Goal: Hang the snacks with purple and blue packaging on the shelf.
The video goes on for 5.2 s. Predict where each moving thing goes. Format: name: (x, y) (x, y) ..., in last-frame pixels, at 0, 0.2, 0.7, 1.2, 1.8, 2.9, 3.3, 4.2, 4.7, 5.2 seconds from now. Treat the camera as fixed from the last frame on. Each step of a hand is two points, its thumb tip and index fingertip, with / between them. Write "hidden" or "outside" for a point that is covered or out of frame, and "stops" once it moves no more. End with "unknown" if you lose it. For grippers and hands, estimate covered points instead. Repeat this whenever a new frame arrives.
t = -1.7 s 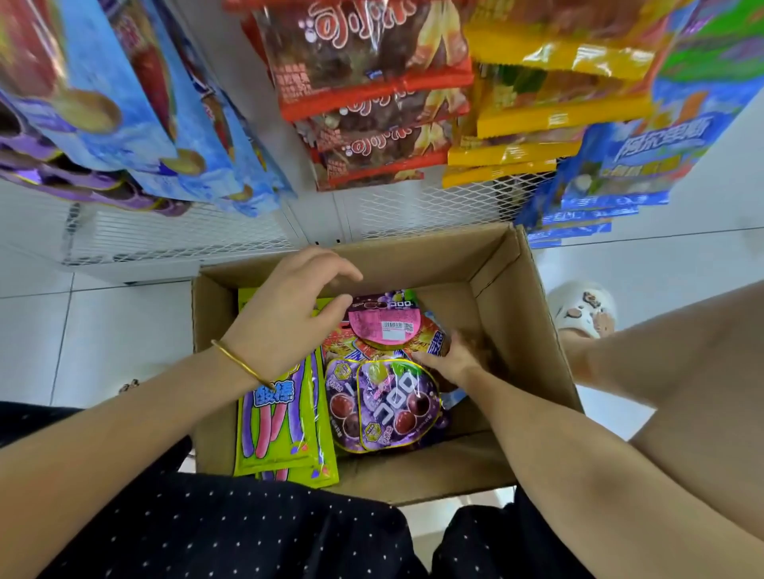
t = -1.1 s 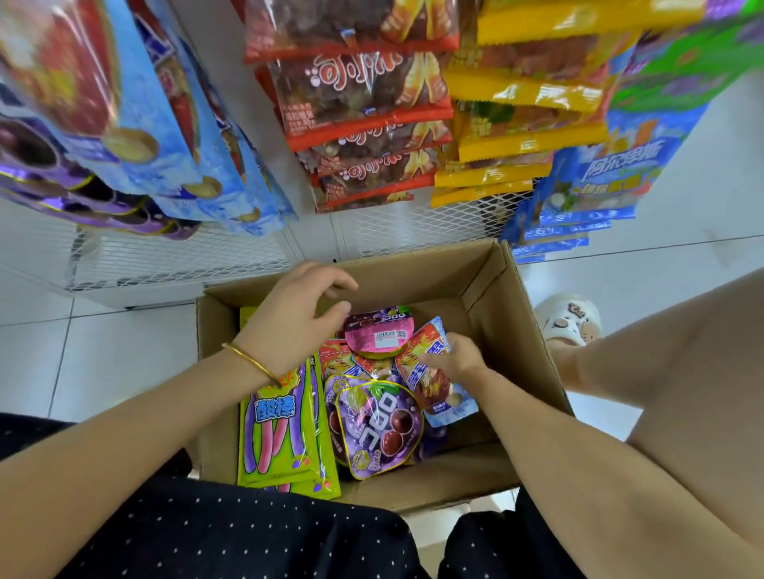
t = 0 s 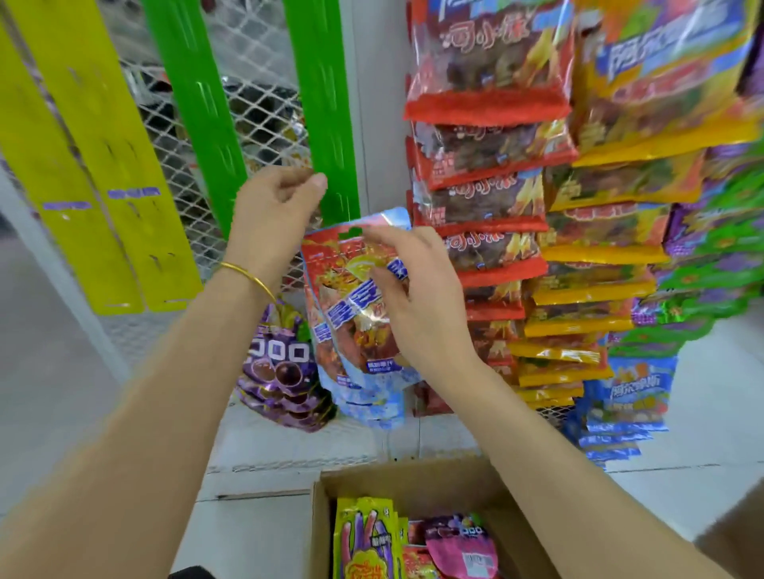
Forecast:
blue and red candy pouch: (356, 298) (346, 272) (346, 274) (350, 292) (341, 287) stops
purple grape gummy pouch with pink back: (460, 547) (460, 547) (460, 547) (460, 547) (460, 547) (468, 529) (407, 481) (286, 446) (268, 326) (270, 309)
left hand: (320, 174)/(318, 171) (334, 169)/(327, 184) (342, 164)/(331, 191) (330, 196)/(331, 185) (445, 479)/(452, 462) (429, 499)/(424, 487) (410, 479)/(419, 480) (241, 369)/(239, 350) (229, 249)/(243, 248) (235, 234)/(244, 241)
right hand: (374, 269)/(365, 228) (358, 232)/(351, 190) (357, 234)/(355, 192) (372, 269)/(369, 231) (478, 461)/(466, 442) (473, 524)/(486, 530) (420, 533)/(424, 531) (298, 418)/(300, 404) (278, 280)/(261, 256) (283, 275)/(252, 237)

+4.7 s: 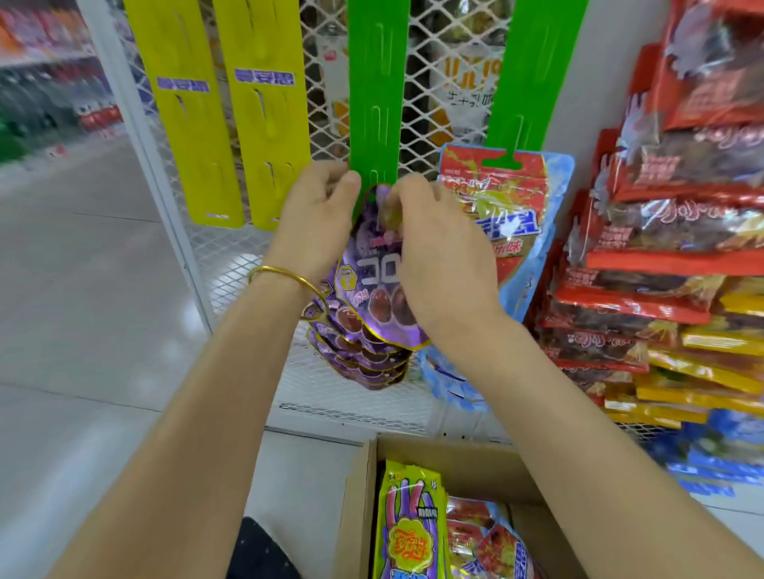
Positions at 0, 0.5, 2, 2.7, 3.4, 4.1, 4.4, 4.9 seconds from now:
purple grape gummy pouch with pink back: (380, 272) (377, 252) (369, 265) (372, 290) stops
purple grape gummy pouch: outside outside outside outside outside (524, 515) (443, 448) (387, 216)
left hand: (358, 171)/(366, 174) (360, 155)/(373, 165) (337, 216)/(341, 171) (398, 378)/(411, 364) (477, 512)/(481, 503) (510, 485)/(482, 477) (398, 353)/(406, 363) (370, 78)/(364, 103)
right hand: (413, 219)/(397, 186) (415, 214)/(387, 160) (424, 255)/(396, 205) (455, 433)/(427, 413) outside (528, 462)/(550, 456) (441, 397)/(468, 389) (408, 139)/(406, 120)

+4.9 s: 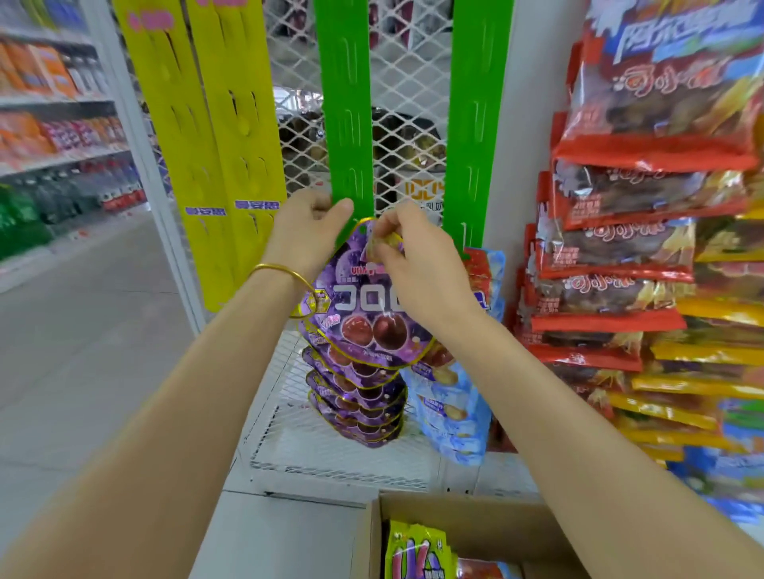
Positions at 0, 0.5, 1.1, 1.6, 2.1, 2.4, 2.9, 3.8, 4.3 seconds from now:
purple grape gummy pouch: (368, 298) (360, 297) (359, 308) (351, 344) stops
dark purple grape gummy pouch: outside outside outside outside outside outside (489, 541) (366, 241) (357, 264)
left hand: (349, 199)/(345, 214) (351, 195)/(342, 224) (336, 239)/(337, 213) (471, 528)/(482, 522) (501, 557)/(508, 556) (519, 577)/(514, 560) (446, 478)/(450, 481) (347, 146)/(350, 168) (343, 147)/(349, 158)
right hand: (378, 244)/(374, 233) (372, 240)/(371, 226) (392, 277)/(377, 248) (525, 540)/(515, 529) outside (542, 577)/(542, 571) (478, 481)/(481, 459) (369, 186)/(365, 147) (368, 213)/(364, 176)

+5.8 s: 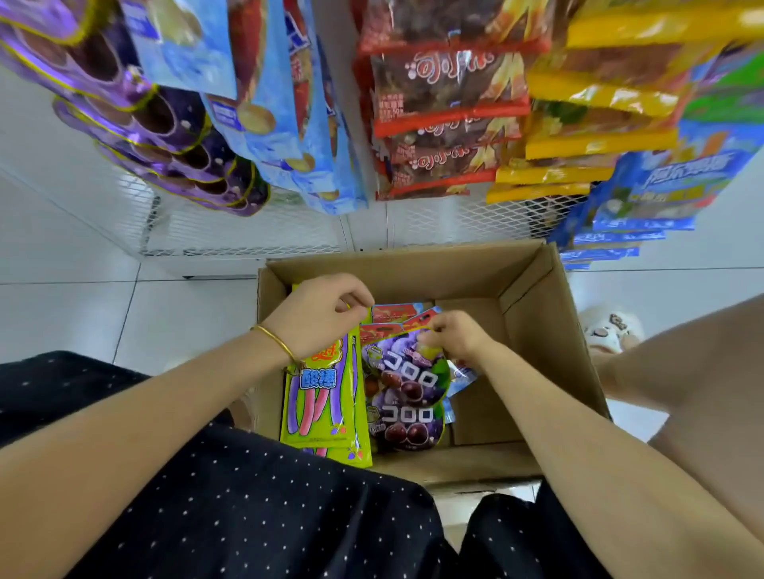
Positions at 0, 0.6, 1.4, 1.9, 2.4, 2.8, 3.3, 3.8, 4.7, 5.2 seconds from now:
purple grape gummy pouch: (407, 368) (312, 276) hidden hidden outside stops
purple grape gummy pouch: (406, 424) (406, 424) (406, 424) (406, 424) (406, 424) (406, 424) (408, 414) (391, 326) hidden hidden
left hand: (364, 303)/(372, 301) (278, 235)/(272, 232) unknown
right hand: (418, 343)/(437, 350) (311, 225)/(348, 245) unknown

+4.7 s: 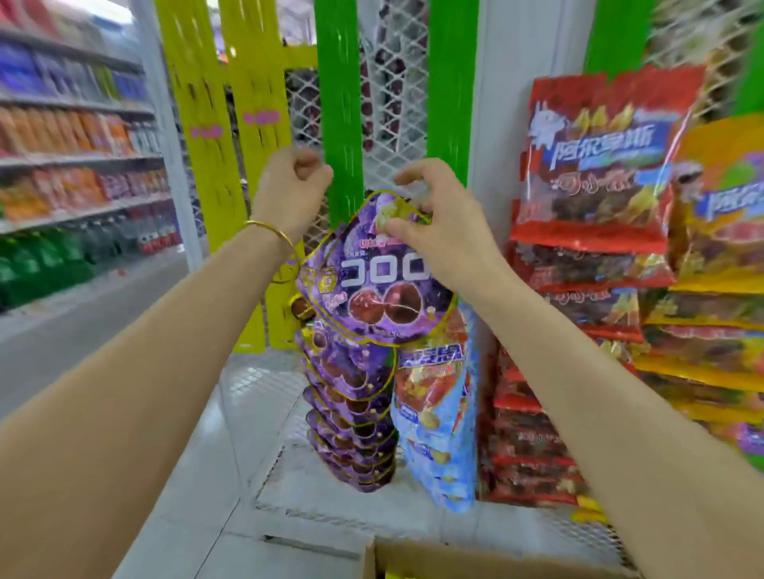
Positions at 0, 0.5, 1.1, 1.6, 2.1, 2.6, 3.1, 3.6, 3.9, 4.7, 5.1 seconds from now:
purple grape gummy pouch: (380, 272) (353, 221) (353, 246) (312, 234) stops
blue and red candy pouch: outside outside outside outside outside outside outside outside (508, 564) (464, 346) (443, 318)
left hand: (327, 164)/(320, 158) (347, 126)/(333, 146) (313, 193)/(317, 159) (479, 573)/(499, 557) outside outside outside (490, 562)/(505, 568) (489, 531)/(506, 527) (443, 218)/(428, 214) (455, 212)/(434, 235)
right hand: (382, 222)/(389, 187) (353, 160)/(351, 139) (364, 210)/(362, 179) (525, 548)/(517, 538) outside outside outside (525, 577)/(534, 532) (532, 511)/(530, 471) (499, 285)/(479, 269) (485, 263)/(473, 235)

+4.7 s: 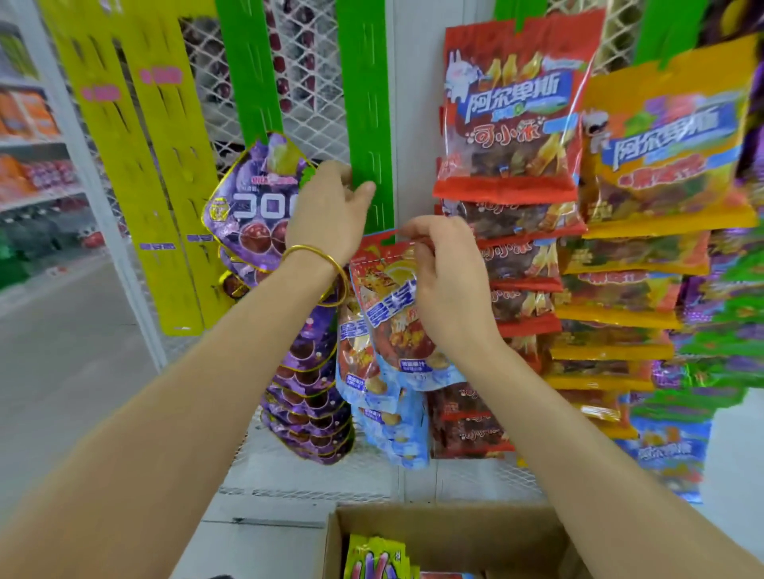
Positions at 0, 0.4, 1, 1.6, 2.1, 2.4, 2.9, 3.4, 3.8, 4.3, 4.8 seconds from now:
blue and red candy pouch: (400, 310) (381, 285) (371, 293) (380, 300) (374, 293) (374, 293) (374, 293) (374, 293) (374, 293) hidden hidden
blue and red candy pouch: outside outside outside outside outside outside outside (469, 530) (456, 372) (373, 230) (373, 228)
left hand: (369, 181)/(356, 178) (380, 174)/(357, 197) (376, 177)/(350, 199) (362, 225)/(353, 180) (433, 517)/(444, 502) (414, 517)/(422, 509) (408, 533)/(416, 523) (443, 490)/(441, 485) (383, 259)/(386, 247) (371, 123)/(344, 147) (374, 121)/(349, 145)
right hand: (423, 245)/(404, 230) (410, 223)/(397, 196) (403, 247)/(393, 210) (423, 273)/(418, 226) (467, 537)/(461, 522) outside outside (480, 494)/(470, 491) (469, 321)/(481, 301) (397, 170)/(392, 141) (399, 176)/(400, 138)

